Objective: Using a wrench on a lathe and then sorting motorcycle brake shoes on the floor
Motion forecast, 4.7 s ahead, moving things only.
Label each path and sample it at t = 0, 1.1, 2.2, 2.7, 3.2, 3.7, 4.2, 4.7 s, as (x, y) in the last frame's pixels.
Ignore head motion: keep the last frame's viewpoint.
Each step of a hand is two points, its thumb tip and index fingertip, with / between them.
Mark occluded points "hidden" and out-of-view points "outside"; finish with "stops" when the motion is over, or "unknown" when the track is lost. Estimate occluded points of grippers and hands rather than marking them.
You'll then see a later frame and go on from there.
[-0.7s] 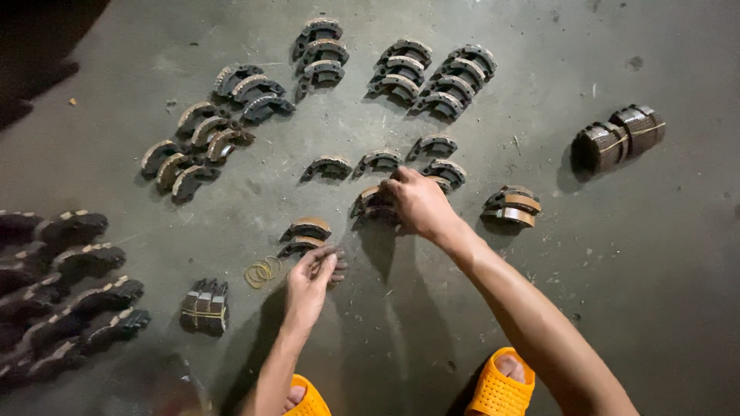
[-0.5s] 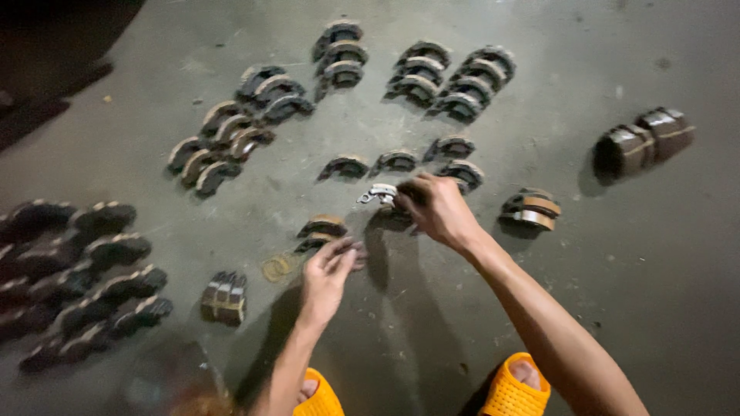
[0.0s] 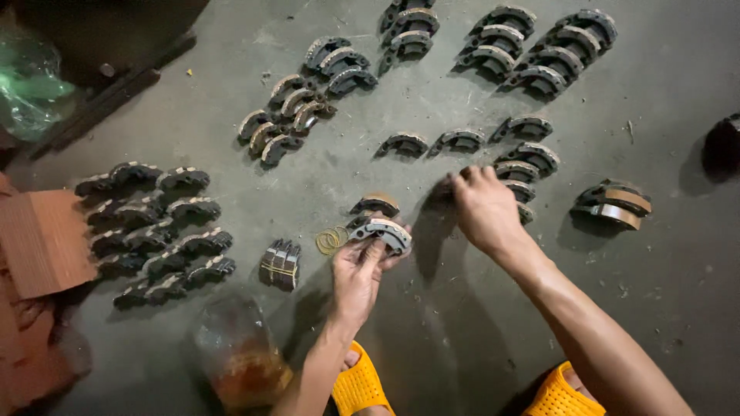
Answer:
curved brake shoe with tan lining: (383, 233) (369, 248) (370, 278) (373, 277) (354, 286) (360, 262) (365, 252) (390, 251)
curved brake shoe with tan lining: (452, 187) (437, 255) (406, 289) (410, 288) (405, 275) (543, 79) (511, 21) (511, 21)
left hand: (380, 238)/(385, 223) (375, 268)/(370, 226) (364, 267)/(373, 253) (356, 267)/(361, 253) (393, 287)/(381, 277) (352, 277)/(358, 242) (360, 269)/(371, 236) (389, 275)/(401, 233)
right hand: (456, 200)/(452, 178) (451, 267)/(422, 243) (420, 303)/(405, 278) (424, 301)/(409, 273) (420, 290)/(411, 257) (519, 81)/(532, 66) (534, 52)/(529, 31) (446, 250)/(441, 232)

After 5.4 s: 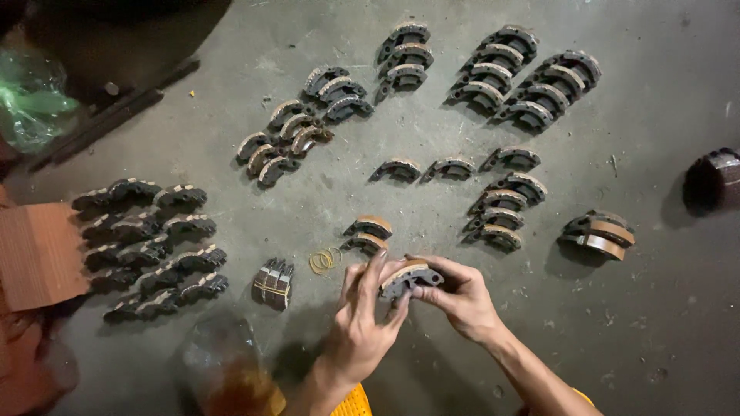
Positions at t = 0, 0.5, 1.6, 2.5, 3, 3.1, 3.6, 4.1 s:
curved brake shoe with tan lining: (408, 277) (407, 281) (570, 58) (587, 61) stops
curved brake shoe with brown lining: (450, 169) (450, 169) (450, 169) (457, 215) (435, 246) (411, 242) (391, 256) (395, 252)
dark brake shoe with tan lining: (397, 169) (397, 169) (397, 169) (397, 169) (397, 169) (397, 169) (422, 186) (429, 218)
left hand: (408, 292)/(380, 251) (402, 300)/(385, 258) (381, 310)/(371, 286) (415, 278)/(410, 251) (421, 270)/(399, 232) (409, 261)/(401, 237) (377, 262)/(383, 241) (387, 260)/(389, 244)
right hand: (416, 297)/(410, 260) (412, 297)/(406, 262) (582, 48)/(590, 47) (453, 226)/(439, 204) (426, 258)/(419, 234) (412, 260)/(410, 244) (423, 192)/(425, 182) (508, 215)/(524, 177)

